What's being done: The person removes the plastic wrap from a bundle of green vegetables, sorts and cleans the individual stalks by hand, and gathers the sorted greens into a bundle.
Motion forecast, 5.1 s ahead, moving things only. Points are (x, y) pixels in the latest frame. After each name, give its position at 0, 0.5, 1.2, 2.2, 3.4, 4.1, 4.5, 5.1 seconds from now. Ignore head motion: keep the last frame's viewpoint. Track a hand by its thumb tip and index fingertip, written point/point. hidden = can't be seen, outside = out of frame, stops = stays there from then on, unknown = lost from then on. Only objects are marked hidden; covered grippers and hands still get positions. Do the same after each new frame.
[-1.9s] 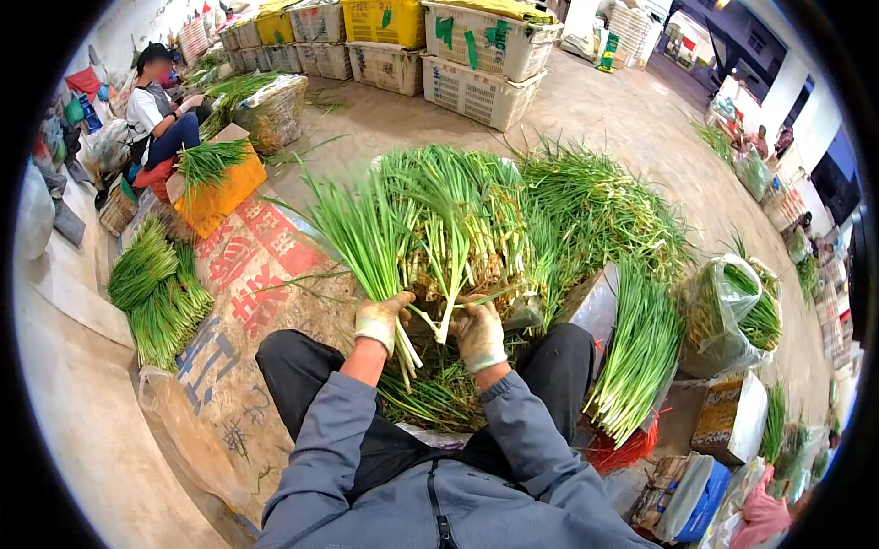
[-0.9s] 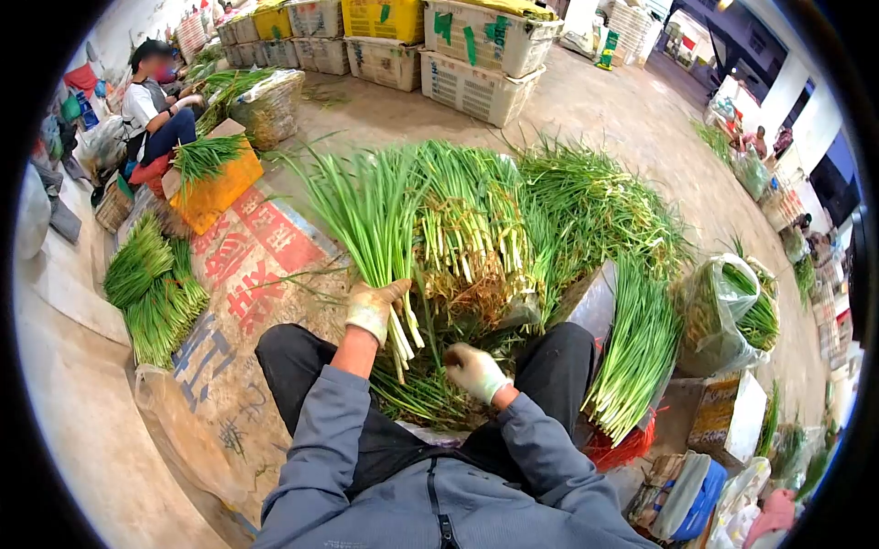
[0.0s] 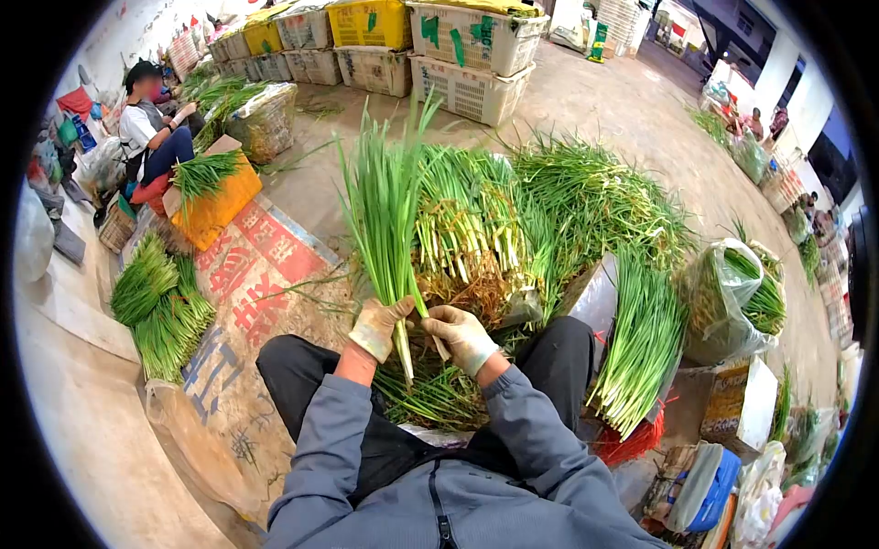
bunch of green garlic stalks: (385, 233) (376, 243) (276, 243) (392, 268) (371, 296) (369, 292) (361, 291) (374, 292)
left hand: (415, 300)/(416, 289) (417, 301)/(405, 289) (319, 265)/(317, 264) (419, 307)/(410, 298) (396, 327)/(396, 321) (398, 333)/(390, 320) (393, 331)/(384, 319) (408, 331)/(397, 317)
right hand: (424, 321)/(420, 323) (438, 316)/(433, 317) (391, 269)/(389, 263) (427, 360)/(426, 348) (412, 396)/(413, 385) (449, 312)/(450, 307) (459, 319)/(454, 321) (412, 340)/(413, 346)

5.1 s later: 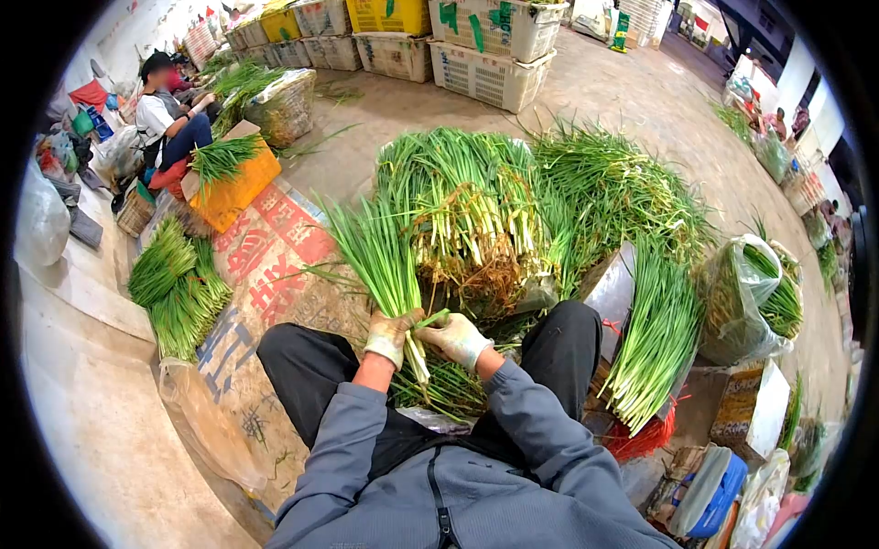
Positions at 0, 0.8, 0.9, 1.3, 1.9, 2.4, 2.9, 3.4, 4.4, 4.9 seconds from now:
bunch of green garlic stalks: (386, 272) (337, 274) (335, 267) (340, 267) (331, 260) (305, 261) (281, 263) (286, 283) (328, 261) (327, 268)
single withered stalk: hidden hidden hidden hidden hidden hidden (500, 111) (420, 381) hidden hidden
left hand: (419, 311)/(408, 297) (363, 292)/(363, 283) (357, 294)/(361, 279) (369, 305)/(371, 290) (375, 303)/(361, 286) (350, 320)/(343, 295) (320, 326)/(319, 297) (307, 316)/(312, 284) (371, 312)/(365, 281) (383, 312)/(374, 281)
right hand: (422, 321)/(423, 327) (496, 346)/(490, 336) (479, 365)/(480, 353) (381, 342)/(393, 332) (404, 324)/(407, 330) (378, 246)/(384, 204) (531, 33)/(516, 40) (436, 342)/(419, 327) (388, 347)/(382, 324) (456, 383)/(463, 332)

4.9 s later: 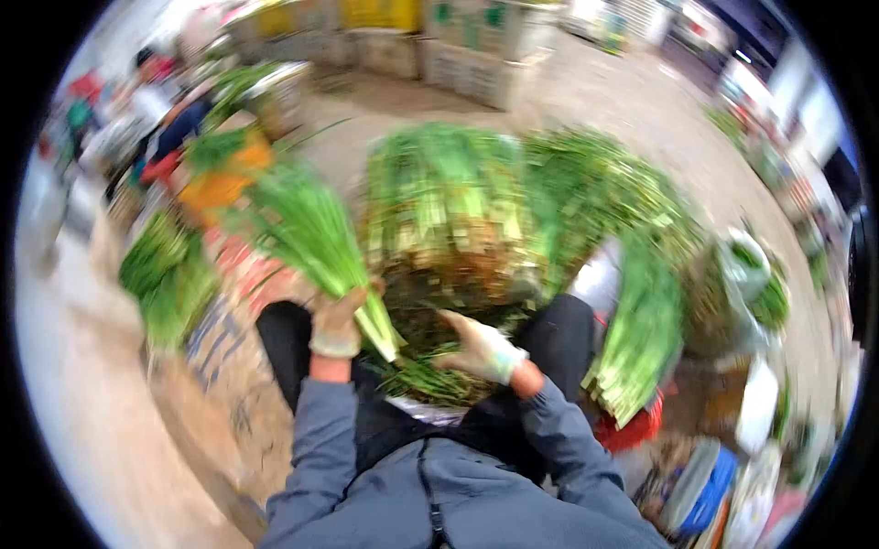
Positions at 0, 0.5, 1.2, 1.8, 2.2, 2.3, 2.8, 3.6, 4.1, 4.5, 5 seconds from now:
bunch of green garlic stalks: (319, 247) (729, 233) (716, 293) (650, 330) (646, 340) (646, 340) (651, 333) (655, 321) (650, 330) stops
pile of cleaned green stalks: (636, 336) (636, 336) (636, 336) (644, 318) (642, 333) (642, 333) (648, 330) (654, 321) (650, 330) stops
left hand: (372, 290)/(364, 260) (644, 265)/(629, 208) (631, 325)/(626, 294) (621, 356)/(603, 343) (612, 345)/(602, 340) (613, 346)/(602, 340) (644, 346)/(610, 320) (632, 354)/(629, 315) (615, 350)/(623, 322) (621, 360)/(622, 327) (606, 315)/(601, 310)
right hand: (443, 365)/(449, 316) (666, 243)/(679, 233) (689, 313)/(693, 310) (644, 353)/(661, 355) (648, 401)/(648, 409) (645, 401)/(644, 408) (645, 381)/(644, 387) (645, 385)/(622, 393) (636, 401)/(632, 402) (630, 355)/(632, 351) (626, 346)/(629, 346)

